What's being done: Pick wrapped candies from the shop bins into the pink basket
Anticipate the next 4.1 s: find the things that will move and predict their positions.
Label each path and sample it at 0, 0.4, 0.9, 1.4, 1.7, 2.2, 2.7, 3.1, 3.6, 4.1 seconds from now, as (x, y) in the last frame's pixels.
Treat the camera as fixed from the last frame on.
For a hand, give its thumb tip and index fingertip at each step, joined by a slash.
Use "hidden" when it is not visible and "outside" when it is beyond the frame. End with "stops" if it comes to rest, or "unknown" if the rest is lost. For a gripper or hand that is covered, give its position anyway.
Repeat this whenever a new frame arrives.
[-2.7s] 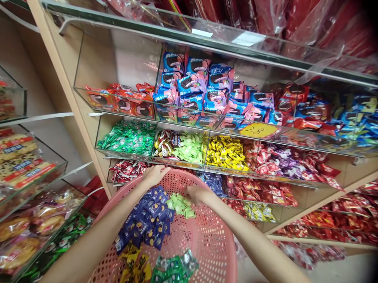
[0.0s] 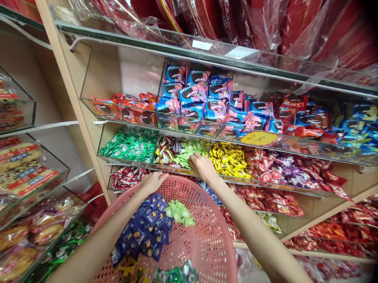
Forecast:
light green wrapped candy: hidden (192, 159) (195, 157) (175, 189) (176, 203) hidden hidden hidden hidden hidden
right hand: (191, 161)/(191, 161) (193, 157)/(192, 157) (193, 157)/(192, 159) (182, 190)/(186, 196) (185, 202)/(184, 202) (179, 207)/(176, 202) (177, 197)/(180, 201) (178, 187)/(182, 192) (193, 163)/(190, 162) (191, 156)/(189, 157)

